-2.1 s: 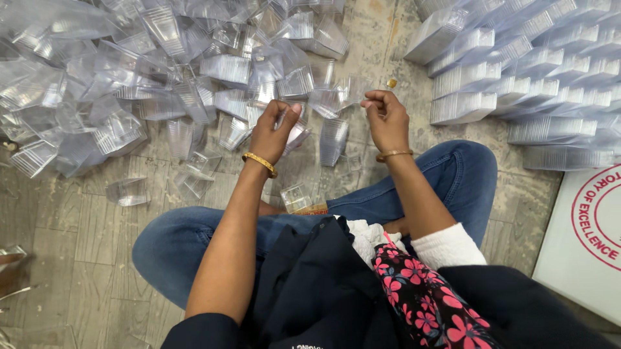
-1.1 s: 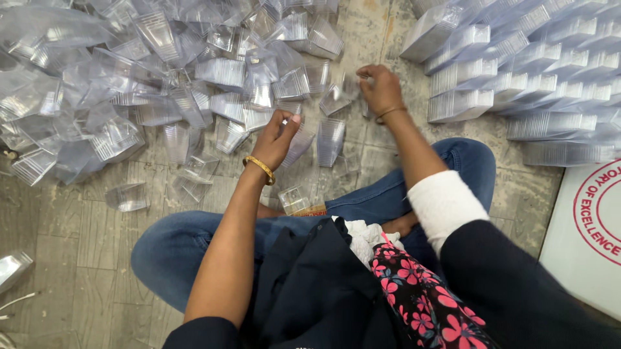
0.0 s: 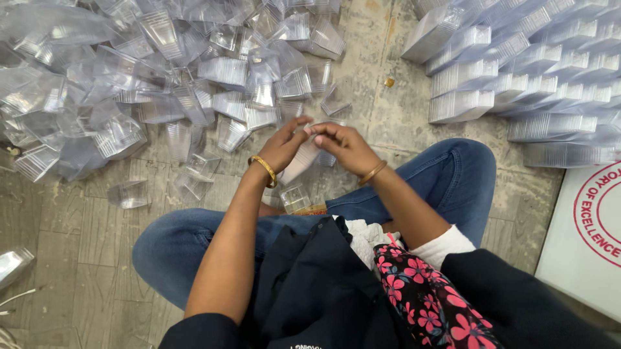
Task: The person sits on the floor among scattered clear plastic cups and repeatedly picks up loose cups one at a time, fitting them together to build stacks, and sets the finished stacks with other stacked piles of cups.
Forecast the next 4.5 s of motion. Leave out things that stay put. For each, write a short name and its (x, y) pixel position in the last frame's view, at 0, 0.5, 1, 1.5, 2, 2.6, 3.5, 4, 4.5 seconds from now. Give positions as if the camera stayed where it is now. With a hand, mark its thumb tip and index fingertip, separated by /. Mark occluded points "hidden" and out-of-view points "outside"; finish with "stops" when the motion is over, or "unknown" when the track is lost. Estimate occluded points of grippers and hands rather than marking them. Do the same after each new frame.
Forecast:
tall stack of clear cups: (300, 160) (295, 139) (293, 147) (296, 150) (308, 160) (300, 144) (305, 144) (301, 151) (303, 141)
clear plastic cup: hidden hidden (355, 118) (367, 117) hidden hidden hidden hidden hidden
left hand: (306, 127)/(308, 117) (293, 115)/(290, 105) (297, 119)/(293, 109) (300, 124)/(297, 114) (318, 140)/(323, 121) (301, 123)/(298, 109) (303, 118)/(306, 106) (309, 124)/(307, 108) (304, 116)/(304, 101)
right hand: (327, 130)/(321, 125) (353, 109)/(346, 104) (370, 119)/(367, 113) (383, 119)/(383, 115) (341, 143)/(333, 140) (343, 88)/(342, 81) (344, 113)/(335, 114) (347, 112)/(340, 115) (342, 138)/(339, 129)

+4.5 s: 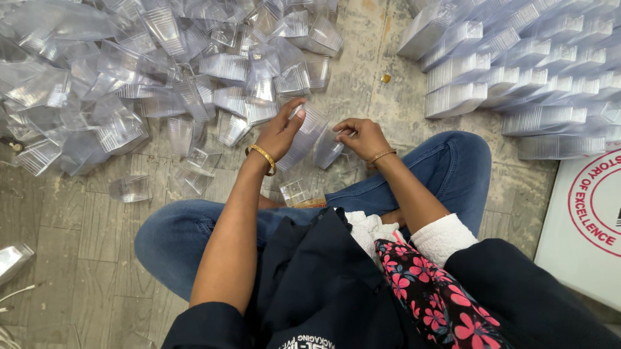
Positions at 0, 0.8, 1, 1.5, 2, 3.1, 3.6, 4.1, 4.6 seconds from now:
tall stack of clear cups: (302, 138) (311, 137) (312, 137) (451, 99) (450, 56) (476, 44) stops
short stack of clear cups: (328, 148) (338, 158) (338, 158) (338, 158) (338, 158) (338, 158) (348, 154) (349, 145) (339, 139)
left hand: (303, 113)/(303, 100) (302, 110)/(318, 100) (298, 110)/(314, 100) (261, 97)/(278, 89) (185, 116)/(181, 111) (260, 118)/(255, 107) (293, 149)/(294, 142) (236, 104)/(238, 96) (284, 119)/(288, 111)
right hand: (340, 136)/(337, 128) (351, 114)/(344, 97) (333, 148)/(323, 114) (409, 87)/(440, 100) (418, 36)/(464, 85) (373, 116)/(373, 106) (351, 152)/(348, 140) (351, 151)/(343, 146) (357, 143)/(354, 135)

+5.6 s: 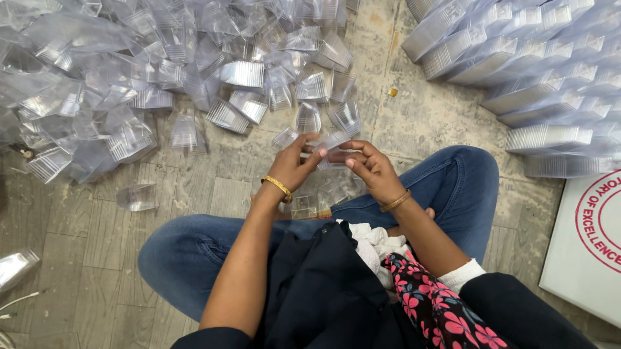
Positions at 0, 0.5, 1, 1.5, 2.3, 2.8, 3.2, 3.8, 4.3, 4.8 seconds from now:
short stack of clear cups: (332, 147) (334, 151) (337, 153) (335, 151) (391, 147) (386, 148) (386, 148) (377, 134) hidden hidden
stack of nested clear cups: (284, 139) (284, 139) (284, 139) (284, 139) (284, 139) (282, 134) (277, 139) (297, 159) (295, 164) (307, 171)
short stack of clear cups: (344, 117) (344, 117) (344, 117) (344, 117) (344, 117) (344, 117) (344, 117) (344, 117) (339, 114) (323, 133)
clear plastic cup: (324, 148) (324, 148) (324, 148) (324, 148) (324, 148) (297, 128) hidden hidden hidden hidden
left hand: (327, 158)/(318, 138) (333, 165)/(327, 138) (326, 153)/(325, 140) (325, 157)/(319, 144) (271, 125)/(272, 112) (295, 127)/(282, 112) (287, 126)/(282, 119) (301, 137)/(304, 134) (295, 131)/(297, 140) (314, 149)/(308, 138)
right hand: (348, 162)/(342, 147) (349, 166)/(344, 142) (353, 164)/(359, 128) (348, 171)/(349, 129) (352, 153)/(351, 130) (308, 137)/(306, 132) (325, 129)/(326, 127) (364, 145)/(375, 115) (338, 123)/(346, 101) (338, 150)/(332, 145)

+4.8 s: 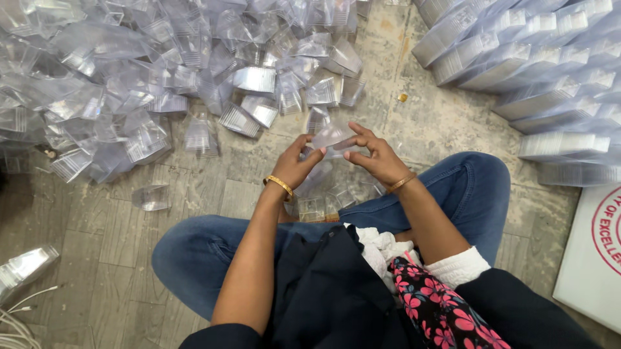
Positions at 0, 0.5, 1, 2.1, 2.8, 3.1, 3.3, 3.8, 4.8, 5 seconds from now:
stack of nested clear cups: (315, 174) (313, 167) (302, 157) (304, 163) (311, 173) (296, 170) (307, 166) (295, 156) (298, 134) (298, 133)
short stack of clear cups: (332, 137) (337, 138) (359, 128) (330, 116) hidden hidden hidden hidden hidden hidden
left hand: (323, 153)/(317, 142) (324, 157)/(318, 137) (302, 141)/(286, 124) (308, 140)/(303, 135) (313, 146)/(307, 133) (294, 139)/(290, 136) (304, 136)/(303, 121) (268, 118)/(290, 115) (271, 117)/(275, 98) (271, 118)/(265, 97)
right hand: (346, 154)/(341, 149) (353, 151)/(342, 151) (370, 136)/(360, 134) (345, 116)/(343, 110) (332, 149)/(324, 144) (333, 115)/(333, 108) (330, 126)/(326, 127) (289, 177)/(287, 162) (310, 180)/(322, 143) (306, 181)/(317, 135)

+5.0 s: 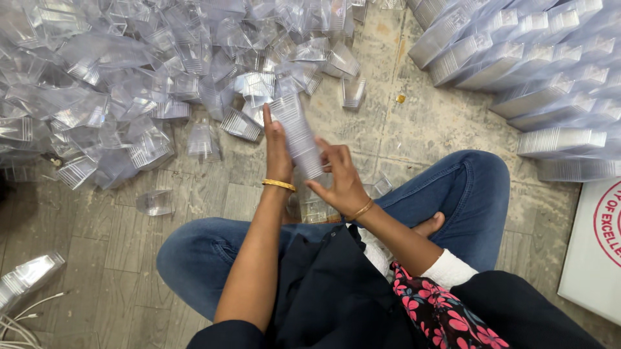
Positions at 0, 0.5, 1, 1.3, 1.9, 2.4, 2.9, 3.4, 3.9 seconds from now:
stack of nested clear cups: (298, 136) (309, 156) (489, 94) (496, 93) stops
stack of clear square cups: hidden hidden hidden hidden hidden hidden hidden (314, 110) (325, 148)
left hand: (271, 122)/(266, 102) (281, 123)/(302, 116) (301, 139)/(306, 133) (296, 126)/(286, 115) (268, 58)/(233, 44) (240, 57)/(220, 59) (305, 87)/(289, 89) (273, 152)/(265, 135) (317, 140)/(315, 134)
right hand: (307, 183)/(318, 138) (306, 205)/(304, 135) (520, 80)/(501, 77) (452, 105)/(441, 105) (406, 121)/(397, 118) (417, 114)/(407, 109) (410, 114)/(405, 108) (317, 127)/(328, 95) (334, 169)/(332, 123)

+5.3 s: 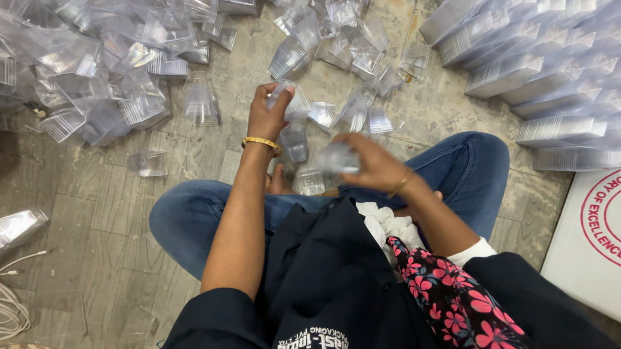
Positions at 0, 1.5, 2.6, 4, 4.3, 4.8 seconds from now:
stack of clear square cups: (338, 159) (336, 114) (351, 133) (315, 113) (319, 109) (325, 110)
small stack of clear square cups: (289, 101) (277, 93) stops
left hand: (291, 90)/(282, 90) (338, 142)/(328, 87) (304, 107)/(297, 79) (310, 107)/(309, 95) (326, 126)/(313, 91) (333, 128)/(322, 88)
right hand: (341, 176)/(336, 140) (341, 132)/(344, 95) (349, 157)/(353, 119) (358, 99)/(358, 79) (344, 115)/(338, 99) (340, 120)/(342, 103)

